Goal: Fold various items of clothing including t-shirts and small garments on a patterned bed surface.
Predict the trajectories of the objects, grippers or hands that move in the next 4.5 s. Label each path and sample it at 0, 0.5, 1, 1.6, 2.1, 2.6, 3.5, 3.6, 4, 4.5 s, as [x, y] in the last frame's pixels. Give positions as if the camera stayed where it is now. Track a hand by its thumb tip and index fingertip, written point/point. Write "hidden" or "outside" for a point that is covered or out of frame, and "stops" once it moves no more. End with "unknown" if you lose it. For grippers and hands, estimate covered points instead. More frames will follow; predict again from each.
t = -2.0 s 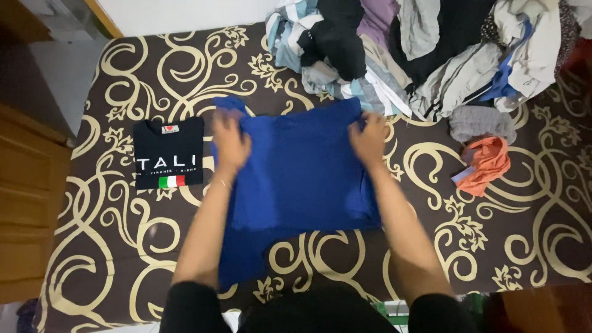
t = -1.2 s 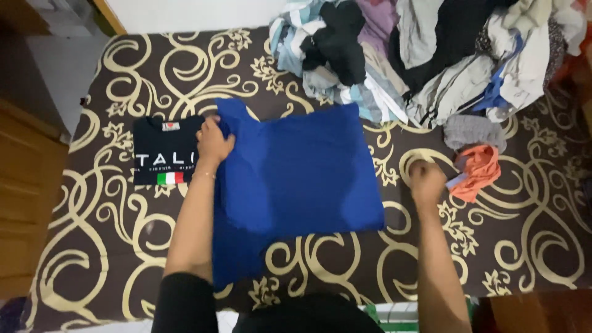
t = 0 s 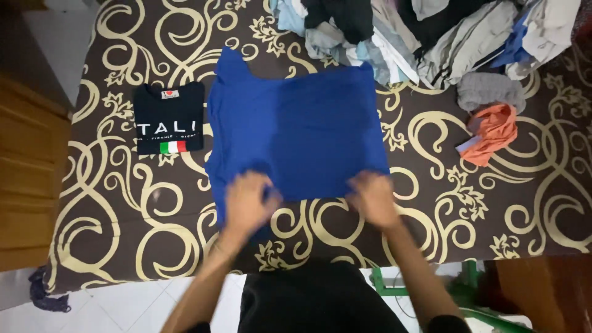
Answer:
blue Tomica 46 t-shirt: [298, 139] [300, 150] [301, 153] [299, 131] [296, 132] [299, 135] [297, 133] [297, 135] [297, 139] [301, 148]
left hand: [268, 193]/[262, 176] [241, 242]/[244, 220] [204, 213]/[208, 205] [229, 185]/[216, 172] [219, 177]/[215, 180] [208, 173]/[211, 181] [198, 144]/[192, 140] [201, 143]/[191, 139] [188, 136]/[176, 138] [157, 145]/[149, 128]
right hand: [359, 190]/[362, 177] [393, 202]/[390, 190] [410, 181]/[405, 176] [367, 149]/[385, 121] [372, 117]/[379, 113] [382, 111]/[384, 112] [380, 136]/[391, 97] [380, 138]/[390, 98] [411, 136]/[411, 130] [449, 132]/[453, 119]

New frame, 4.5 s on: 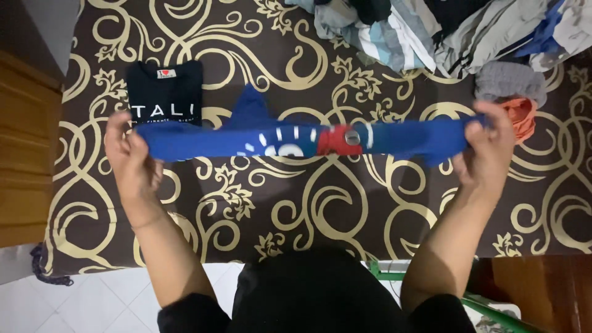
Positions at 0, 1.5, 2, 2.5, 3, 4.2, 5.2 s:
blue Tomica 46 t-shirt: [305, 139] [310, 130] [308, 44] [310, 98] [304, 129] [308, 114] [298, 130]
left hand: [147, 133]/[138, 113] [208, 163]/[202, 160] [129, 8]/[118, 5] [205, 138]/[211, 134] [233, 144]/[227, 140] [223, 51]/[217, 41] [204, 100]/[210, 87]
right hand: [468, 124]/[473, 109] [415, 167]/[418, 157] outside [414, 128]/[416, 126] [386, 137]/[384, 133] [388, 67]/[390, 55] [383, 101]/[382, 98]

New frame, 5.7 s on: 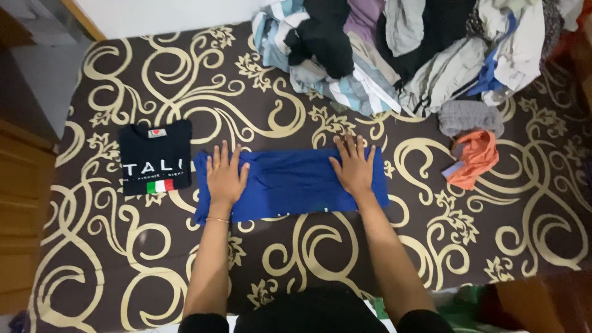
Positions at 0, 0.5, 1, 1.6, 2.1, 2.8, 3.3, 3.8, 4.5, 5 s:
blue Tomica 46 t-shirt: [290, 182] [291, 182] [295, 186] [292, 185] [290, 184] [266, 194] [241, 187] [204, 186] [157, 147] [150, 145]
left hand: [247, 164]/[238, 144] [253, 177]/[233, 156] [237, 184]/[236, 172] [220, 162]/[218, 150] [241, 188]/[235, 160] [219, 172]/[258, 160] [213, 187]/[221, 185] [181, 172]/[230, 169] [145, 155]/[145, 154] [168, 154]/[139, 134]
right hand: [331, 158]/[339, 136] [360, 164]/[394, 161] [364, 167]/[389, 148] [357, 182]/[361, 172] [363, 174]/[382, 165] [290, 164]/[297, 134] [275, 177]/[295, 171] [225, 199]/[219, 192] [174, 188]/[154, 169] [183, 205]/[164, 187]

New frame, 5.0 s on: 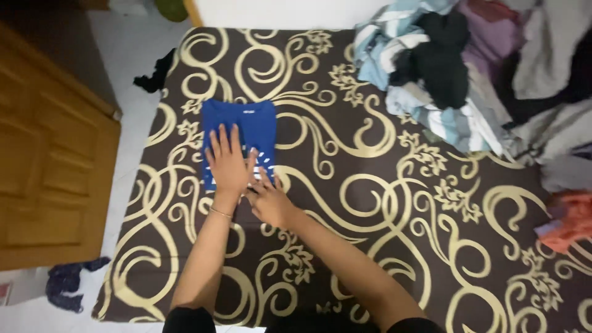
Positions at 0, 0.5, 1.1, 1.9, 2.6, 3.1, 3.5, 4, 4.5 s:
blue Tomica 46 t-shirt: [240, 143] [269, 159] stops
black garment: [437, 60] [454, 55] [389, 179] [361, 195] [483, 137] stops
small white printed t-shirt: hidden hidden [400, 109] [385, 138] [501, 121] [414, 174] [388, 173] [373, 172] [366, 186]
left hand: [248, 152]/[226, 128] [365, 172]/[359, 154] [373, 161]/[358, 150] [363, 174]/[344, 164] [452, 148]/[462, 84] [388, 171]/[386, 152] [330, 213]/[341, 209] [360, 254]/[363, 226] [340, 218]/[324, 209]
right hand: [255, 207]/[240, 185] [453, 91]/[488, 83] [404, 223]/[408, 214] [447, 151]/[453, 146] [589, 166]/[583, 151] [484, 161]/[472, 152] [439, 237]/[427, 233] [386, 225]/[389, 214] [413, 205]/[423, 194]

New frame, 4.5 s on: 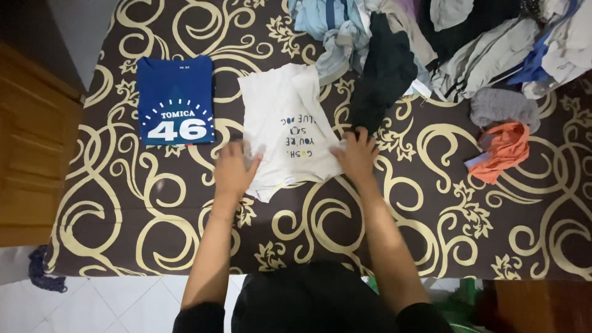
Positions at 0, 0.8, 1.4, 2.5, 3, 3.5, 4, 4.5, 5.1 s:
small white printed t-shirt: [289, 131] [293, 61] [286, 117] [287, 58] [288, 129] [242, 160] [253, 129] [272, 81] [292, 148]
left hand: [259, 159]/[245, 154] [165, 38]/[174, 37] [237, 134]/[231, 136] [204, 59]/[211, 40] [279, 120]/[284, 108] [217, 120]/[222, 95] [194, 112]/[200, 79] [185, 52]/[193, 39] [237, 199]/[251, 189]
right hand: [332, 147]/[341, 136] [419, 28]/[416, 19] [339, 133]/[339, 129] [373, 57]/[364, 37] [319, 115]/[315, 90] [294, 123]/[289, 96] [289, 123]/[281, 122] [362, 61]/[351, 48] [361, 186]/[353, 175]

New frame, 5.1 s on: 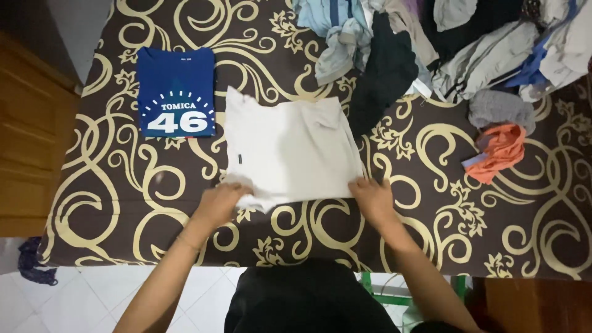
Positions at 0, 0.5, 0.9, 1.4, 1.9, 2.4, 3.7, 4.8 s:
black garment: [384, 72] [406, 55] [385, 84] stops
small white printed t-shirt: [291, 151] [287, 152] [289, 143] [288, 136] [296, 138] [294, 136] [300, 125] [301, 126]
left hand: [236, 202]/[250, 192] [236, 110]/[215, 102] [237, 84]/[226, 78] [309, 112]/[315, 111] [337, 83]/[334, 84] [327, 93]/[334, 83] [236, 157]/[240, 149] [241, 166]/[248, 135]
right hand: [360, 189]/[353, 179] [364, 88]/[373, 80] [345, 92]/[350, 95] [342, 135]/[351, 136] [342, 183]/[356, 183] [347, 172]/[362, 167] [370, 155]/[364, 148] [361, 151]/[359, 148]

